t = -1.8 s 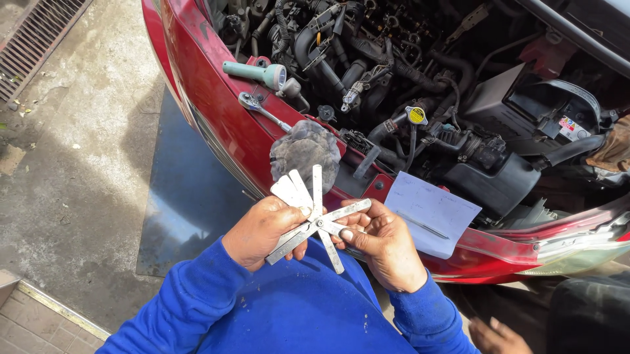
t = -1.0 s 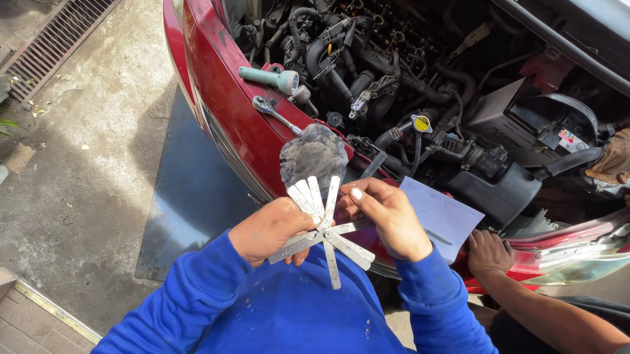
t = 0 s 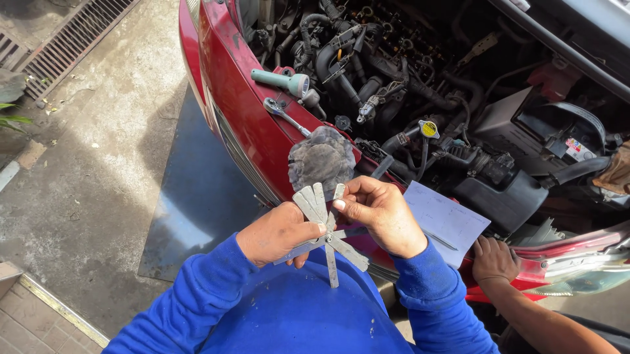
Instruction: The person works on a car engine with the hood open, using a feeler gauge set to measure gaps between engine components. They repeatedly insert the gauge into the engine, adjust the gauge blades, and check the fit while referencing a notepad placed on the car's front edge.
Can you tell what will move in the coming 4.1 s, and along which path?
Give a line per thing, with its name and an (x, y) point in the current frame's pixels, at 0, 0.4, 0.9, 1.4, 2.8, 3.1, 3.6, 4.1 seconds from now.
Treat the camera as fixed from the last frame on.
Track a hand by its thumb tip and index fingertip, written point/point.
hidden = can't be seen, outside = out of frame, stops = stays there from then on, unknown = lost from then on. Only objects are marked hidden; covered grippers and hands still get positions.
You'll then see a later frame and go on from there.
metal feeler gauge set: (327, 234) (330, 233) (333, 233) (328, 226) (311, 220) (297, 244) (327, 220) (392, 248)
left hand: (327, 228)/(314, 262) (325, 216)/(322, 211) (322, 220)/(319, 196) (317, 228)/(319, 239) (298, 255)/(299, 212) (302, 260)/(292, 265) (330, 238)/(323, 253) (406, 250)/(407, 276)
right hand: (330, 205)/(332, 199) (340, 200)/(344, 201) (349, 202)/(355, 205) (353, 189)/(349, 187) (325, 254)/(327, 241) (328, 261)/(329, 244) (364, 254)/(378, 246) (457, 250)/(466, 238)

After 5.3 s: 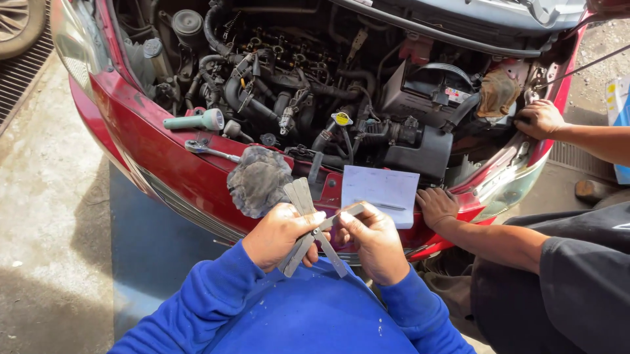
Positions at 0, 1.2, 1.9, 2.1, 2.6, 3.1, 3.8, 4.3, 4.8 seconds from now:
metal feeler gauge set: (315, 230) (306, 227) (308, 238) (309, 241) (313, 243) (308, 211) (269, 149) (285, 77) (290, 78)
left hand: (324, 215)/(322, 235) (311, 209)/(310, 246) (316, 218)/(324, 252) (317, 221)/(324, 256) (321, 225)/(326, 259) (315, 209)/(322, 203) (261, 158)/(267, 150) (251, 102)/(248, 117) (251, 181)/(248, 159)
right hand: (338, 216)/(336, 211) (335, 231)/(333, 212) (335, 225)/(333, 217) (337, 227)/(335, 220) (338, 228)/(337, 218) (328, 232)/(322, 204) (266, 175)/(273, 155) (288, 86)/(289, 77) (485, 108)/(488, 103)

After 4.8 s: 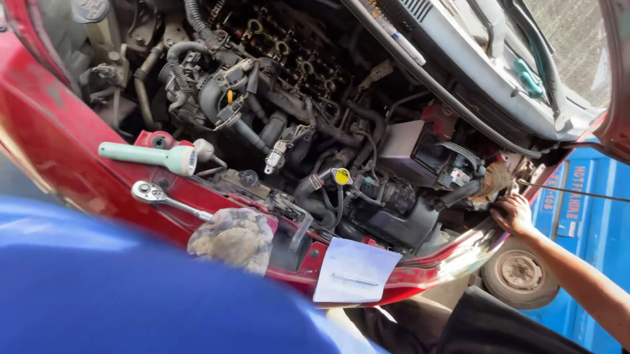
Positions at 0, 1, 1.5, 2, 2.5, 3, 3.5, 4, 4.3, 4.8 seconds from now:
metal feeler gauge set: (310, 139) (310, 123) (315, 75) (298, 61) (296, 59) (294, 60) (296, 61) (302, 60) (330, 75) (235, 215)
left hand: (224, 233)/(223, 198) (78, 27)/(66, 21) (93, 43)/(75, 25) (90, 44)/(72, 19) (87, 47)/(73, 22) (88, 45)/(72, 21) (88, 47)/(72, 22) (91, 45)/(74, 21) (88, 41)/(74, 21) (235, 232)/(249, 218)
right hand: (487, 208)/(490, 203) (310, 139)/(319, 125) (313, 81)/(315, 70) (304, 66)/(306, 59) (298, 64)/(302, 60) (299, 66)/(299, 62) (299, 66)/(302, 62) (305, 65)/(307, 63) (330, 81)/(335, 70) (242, 243)/(252, 215)

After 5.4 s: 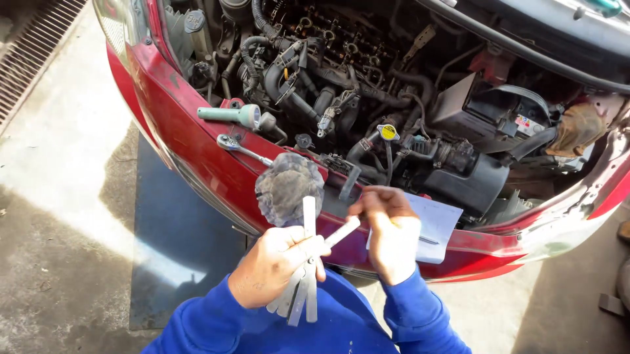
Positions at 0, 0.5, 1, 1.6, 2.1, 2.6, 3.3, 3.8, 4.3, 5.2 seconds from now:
metal feeler gauge set: (310, 261) (333, 295) (333, 303) (320, 290) (314, 282) (313, 278) (310, 274) (306, 275) (309, 284) (307, 283)
left hand: (322, 247)/(326, 264) (321, 291)/(344, 290) (326, 294)/(344, 300) (317, 280)/(324, 288) (309, 274)/(320, 280) (306, 273)/(318, 275) (302, 268)/(312, 269) (300, 272)/(312, 269) (308, 274)/(312, 279) (307, 271)/(313, 276)
right hand: (370, 194)/(365, 193) (357, 276)/(354, 261) (354, 258)/(351, 276) (351, 257)/(346, 251) (349, 271)/(341, 247) (345, 268)/(337, 252) (336, 271)/(332, 255) (331, 279)/(329, 250) (318, 258)/(321, 259) (316, 277)/(312, 259)

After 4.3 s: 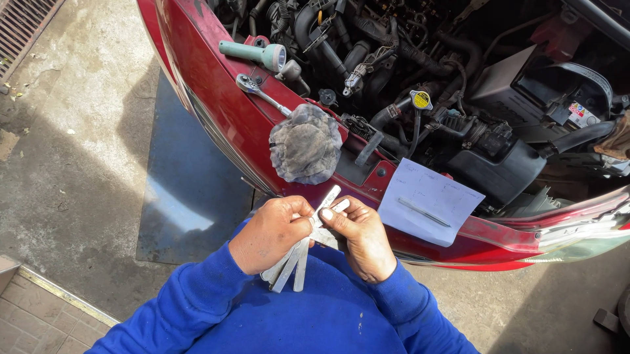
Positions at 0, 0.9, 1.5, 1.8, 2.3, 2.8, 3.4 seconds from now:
metal feeler gauge set: (310, 234) (309, 232) (306, 229) (308, 230) (310, 233) (308, 234) (302, 206)
left hand: (311, 223)/(315, 229) (310, 220)/(316, 226) (306, 219)/(314, 224) (307, 221)/(317, 224) (305, 226)/(317, 232) (305, 223)/(311, 228) (308, 224)/(302, 205)
right hand: (324, 210)/(327, 212) (319, 226)/(318, 208) (327, 229)/(328, 215) (329, 230)/(326, 216) (330, 233)/(332, 218) (328, 230)/(325, 220) (323, 240)/(328, 252)

